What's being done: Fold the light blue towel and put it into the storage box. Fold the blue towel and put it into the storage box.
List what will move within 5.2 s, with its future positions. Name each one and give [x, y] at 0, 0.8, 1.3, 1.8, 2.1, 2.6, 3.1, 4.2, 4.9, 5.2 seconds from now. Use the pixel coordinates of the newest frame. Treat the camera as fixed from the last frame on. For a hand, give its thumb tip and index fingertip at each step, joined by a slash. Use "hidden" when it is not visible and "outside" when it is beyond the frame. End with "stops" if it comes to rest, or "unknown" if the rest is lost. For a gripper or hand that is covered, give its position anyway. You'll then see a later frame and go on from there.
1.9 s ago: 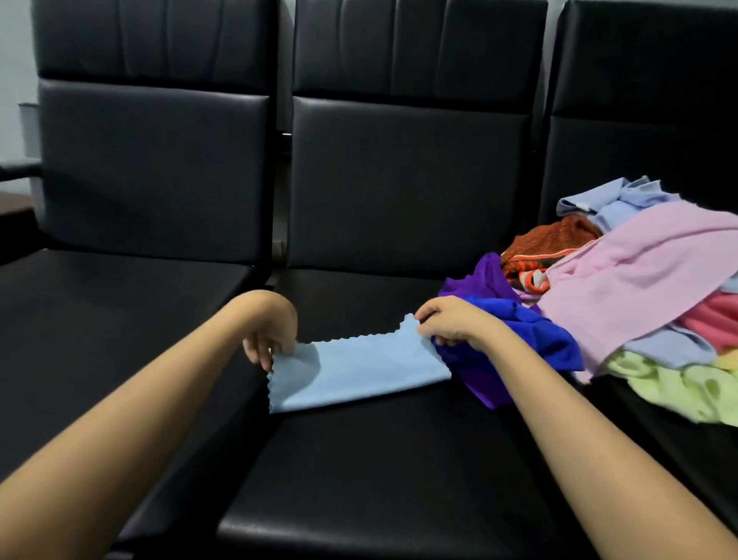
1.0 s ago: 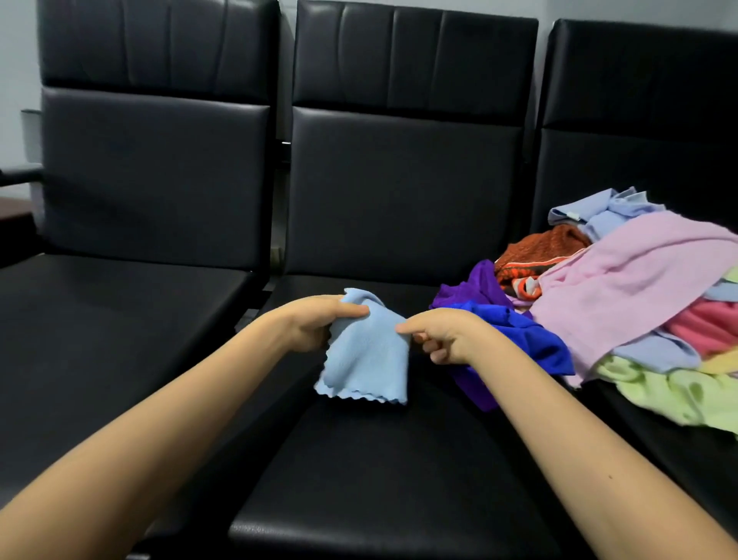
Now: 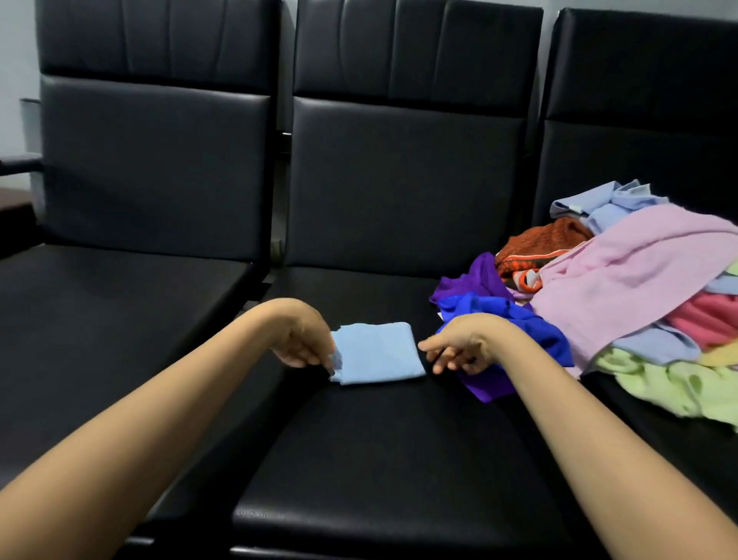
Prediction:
light blue towel: [376, 353] [394, 337] [534, 351] outside outside outside outside hidden hidden hidden
royal blue towel: [513, 321] [513, 321] [513, 321] [513, 321] [513, 321] [513, 321] [513, 321] [403, 329] [412, 339] [399, 346]
left hand: [324, 354]/[330, 352] [380, 325]/[384, 322] [519, 332]/[528, 331] outside outside outside [680, 419]/[696, 424] [361, 273]/[371, 264] [383, 267]/[367, 260] [377, 330]/[383, 313]
right hand: [422, 344]/[433, 356] [401, 330]/[401, 327] [529, 337]/[522, 336] outside outside outside [672, 396]/[703, 434] [452, 289]/[430, 275] [346, 263]/[360, 267] [378, 265]/[385, 272]

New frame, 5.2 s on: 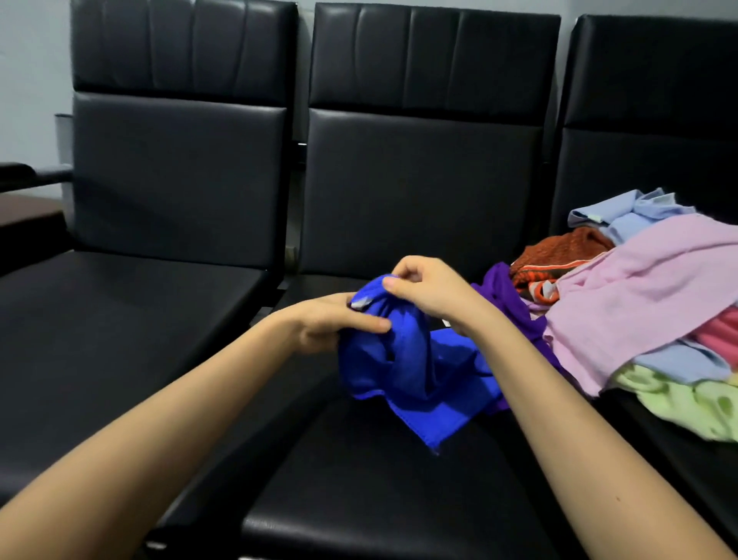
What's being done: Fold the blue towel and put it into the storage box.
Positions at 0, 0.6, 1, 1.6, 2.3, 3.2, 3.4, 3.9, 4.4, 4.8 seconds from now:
royal blue towel: [409, 358] [417, 331] [431, 327] [389, 331] [378, 343] [390, 357] [407, 263] [386, 313] [389, 332] [390, 336]
left hand: [387, 342]/[393, 324] [341, 343]/[347, 339] [312, 266]/[323, 258] [284, 304]/[293, 316] [365, 321]/[359, 297] [368, 303]/[362, 307] [361, 237]/[361, 244] [359, 243]/[359, 245] [342, 340]/[340, 336] [351, 335]/[339, 335]
right hand: [389, 276]/[395, 284] [450, 284]/[457, 284] [473, 278]/[474, 282] [488, 312]/[485, 313] [440, 306]/[446, 287] [435, 309]/[442, 302] [464, 241]/[476, 229] [454, 268]/[451, 256] [442, 349]/[438, 344] [429, 341]/[440, 345]

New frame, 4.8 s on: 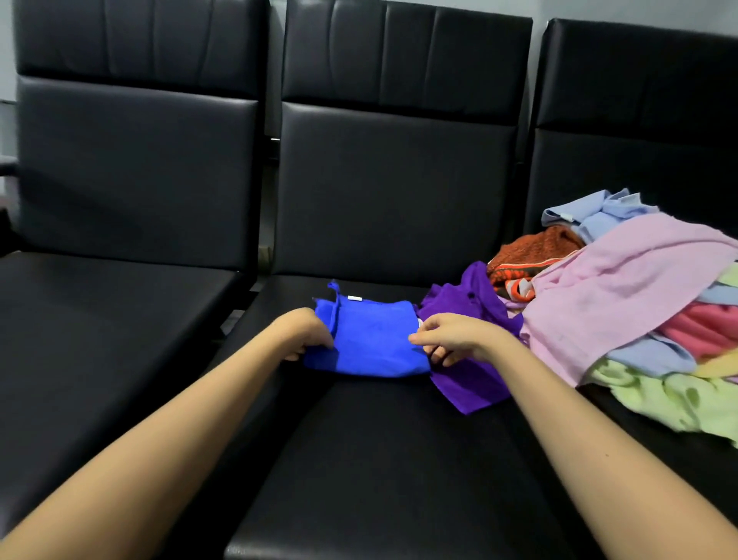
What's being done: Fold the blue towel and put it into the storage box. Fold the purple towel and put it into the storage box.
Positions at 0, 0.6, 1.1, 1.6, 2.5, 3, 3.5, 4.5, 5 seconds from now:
royal blue towel: [369, 338] [368, 350] [364, 354] [419, 329] outside outside outside hidden hidden
purple towel: [470, 312] [470, 312] [470, 312] [470, 312] [470, 312] [470, 312] [470, 312] [470, 312] [411, 352]
left hand: [328, 338]/[315, 338] [320, 331]/[310, 334] [353, 327]/[349, 330] [402, 300]/[420, 302] outside outside outside [451, 381]/[449, 383] [371, 339]/[372, 339]
right hand: [408, 342]/[419, 346] [423, 345]/[427, 347] [383, 356]/[396, 350] [450, 308]/[432, 322] outside outside outside [490, 416]/[474, 357] [518, 369]/[506, 372]

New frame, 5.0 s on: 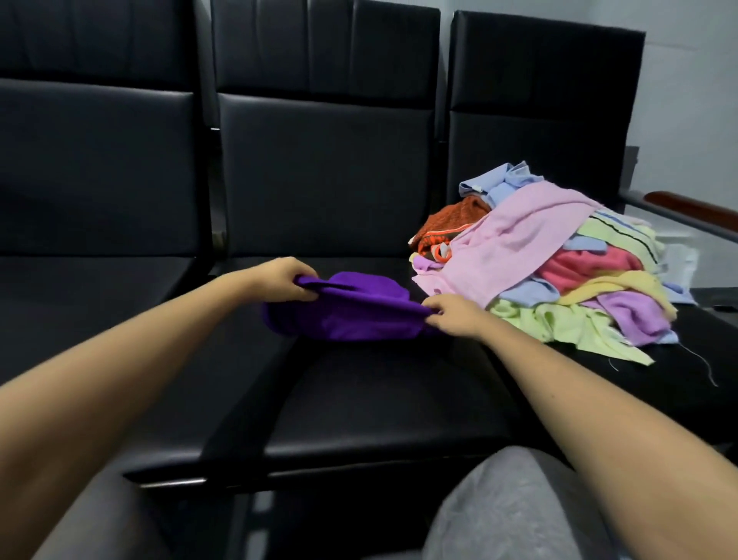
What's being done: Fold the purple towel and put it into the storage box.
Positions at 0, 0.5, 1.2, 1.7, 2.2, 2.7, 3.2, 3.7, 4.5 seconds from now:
purple towel: [352, 309] [353, 341] [335, 184] [329, 340] [329, 324] [332, 332] [324, 331] [335, 202] [336, 327]
left hand: [314, 301]/[315, 300] [270, 338]/[288, 337] [241, 181]/[254, 172] [223, 333]/[233, 335] [287, 288]/[292, 272] [326, 314]/[312, 306] [304, 302]/[295, 306] [301, 171]/[303, 168] [310, 311]/[286, 318]
right hand: [429, 312]/[422, 316] [430, 336]/[414, 337] [430, 182]/[415, 177] [416, 330]/[404, 330] [397, 293]/[403, 274] [383, 297]/[387, 281] [367, 316]/[371, 317] [393, 185]/[396, 175] [367, 313]/[377, 314]

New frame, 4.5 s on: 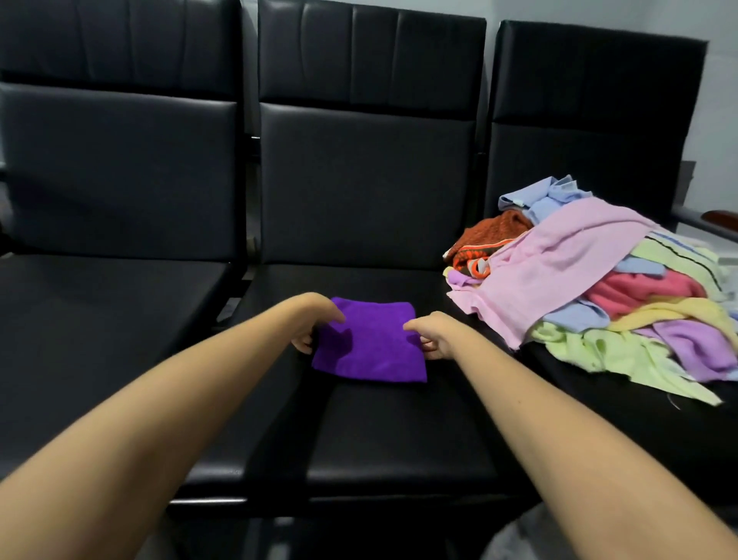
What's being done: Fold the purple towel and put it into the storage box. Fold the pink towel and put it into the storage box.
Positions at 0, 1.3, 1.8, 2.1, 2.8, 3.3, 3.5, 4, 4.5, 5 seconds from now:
purple towel: [369, 342] [726, 450] outside outside outside hidden hidden hidden hidden hidden
pink towel: [553, 263] [553, 263] [553, 263] [553, 263] [553, 263] [556, 257] [567, 246] [602, 315] [563, 346] [486, 341]
left hand: [344, 325]/[319, 330] [686, 419]/[731, 441] unknown
right hand: [403, 330]/[412, 331] outside outside outside [690, 341]/[699, 376] [598, 298]/[587, 302] [599, 283]/[591, 295] [629, 269]/[633, 256] [571, 281]/[527, 323] [460, 276]/[462, 276]

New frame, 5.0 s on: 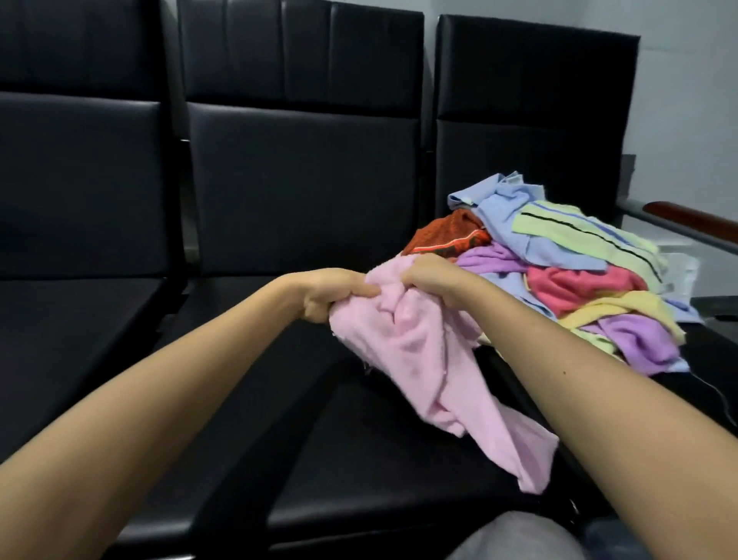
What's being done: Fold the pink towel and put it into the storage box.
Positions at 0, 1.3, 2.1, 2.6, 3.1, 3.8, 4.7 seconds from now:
pink towel: [427, 352] [313, 337] [309, 352] [300, 340] [306, 314] [294, 271] [272, 400]
left hand: [381, 294]/[393, 303] [318, 312]/[316, 305] [239, 371]/[232, 367] [241, 409]/[235, 383] [244, 333]/[242, 325] [230, 223]/[229, 220] [205, 359]/[203, 372]
right hand: [401, 283]/[400, 283] [376, 314]/[370, 321] [365, 386]/[360, 379] [369, 368]/[364, 371] [396, 301]/[382, 302] [382, 235]/[373, 240] [374, 327]/[390, 338]

